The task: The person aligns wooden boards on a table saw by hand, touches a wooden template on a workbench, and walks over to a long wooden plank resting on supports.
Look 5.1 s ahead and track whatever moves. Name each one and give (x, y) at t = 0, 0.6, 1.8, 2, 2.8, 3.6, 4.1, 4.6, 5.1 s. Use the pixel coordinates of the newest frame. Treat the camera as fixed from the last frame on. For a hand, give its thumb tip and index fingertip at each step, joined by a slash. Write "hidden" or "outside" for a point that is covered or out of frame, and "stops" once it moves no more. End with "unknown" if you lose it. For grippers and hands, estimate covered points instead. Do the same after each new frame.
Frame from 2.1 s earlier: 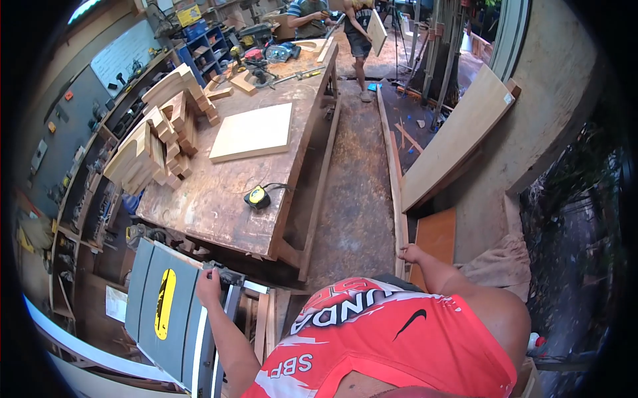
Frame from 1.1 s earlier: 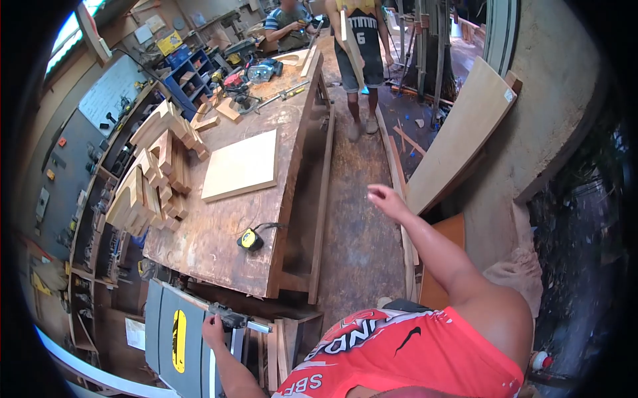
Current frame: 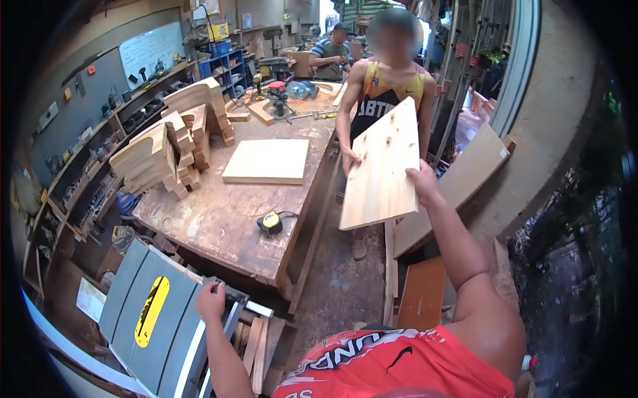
square knotty pine board: (383, 167) (228, 328) hidden outside hidden outside outside outside outside
left hand: (221, 285)/(217, 286) (171, 338)/(195, 321) unknown
right hand: (408, 171)/(406, 160) (341, 362)/(332, 324) outside outside outside outside outside outside outside

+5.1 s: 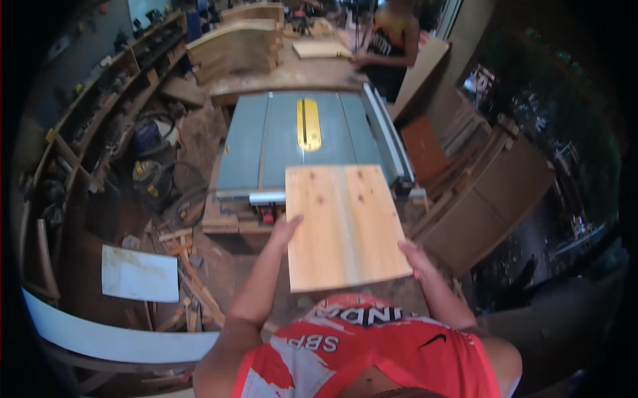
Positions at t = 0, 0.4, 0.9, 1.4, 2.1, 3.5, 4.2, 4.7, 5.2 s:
square knotty pine board: (345, 226) (346, 208) (346, 203) (345, 201) (341, 198) (345, 199) (346, 200) (348, 201) (343, 198)
left hand: (302, 216)/(302, 213) (309, 200)/(293, 187) (311, 195)/(296, 180) (310, 196)/(293, 182) (306, 219)/(294, 203) (298, 257)/(302, 256) (299, 258)/(299, 258) (298, 250)/(302, 244) (298, 221)/(289, 202)
right hand: (398, 243)/(392, 239) (398, 227)/(391, 227) (396, 220)/(391, 221) (357, 191)/(362, 172) (359, 187)/(362, 163) stops

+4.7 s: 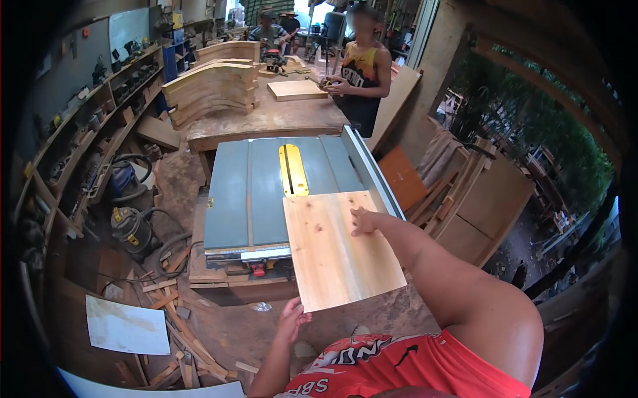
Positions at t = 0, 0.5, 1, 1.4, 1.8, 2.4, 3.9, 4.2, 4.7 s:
left hand: (301, 306)/(303, 299) (297, 277)/(285, 258) (305, 283)/(302, 271) (366, 393)/(361, 381) (321, 352)/(329, 335) (373, 377)/(377, 359) (300, 269)/(291, 251) (299, 265)/(290, 248) (298, 255)/(290, 242)

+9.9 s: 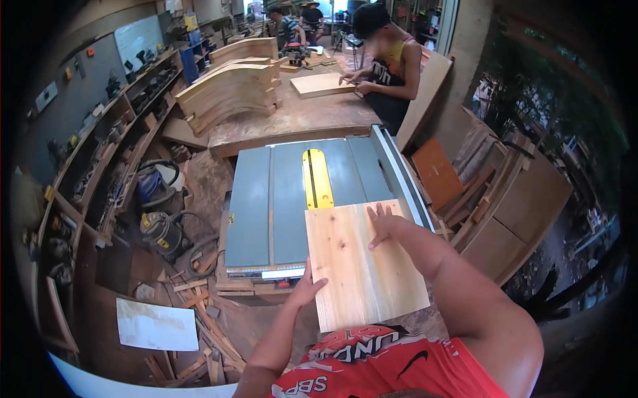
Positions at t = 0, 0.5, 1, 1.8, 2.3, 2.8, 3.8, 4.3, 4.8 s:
left hand: (324, 280)/(307, 257) (322, 285)/(306, 261) (315, 292)/(304, 258) (313, 300)/(313, 255) (314, 299)/(317, 257) unknown

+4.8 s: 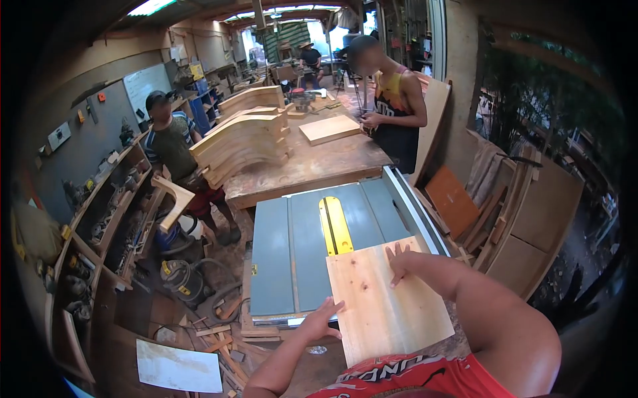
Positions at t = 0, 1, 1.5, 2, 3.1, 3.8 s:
right hand: (393, 288)/(393, 252) (393, 289)/(390, 248) (393, 287)/(390, 247) (397, 271)/(382, 239) (396, 287)/(387, 248) (395, 294)/(391, 253)

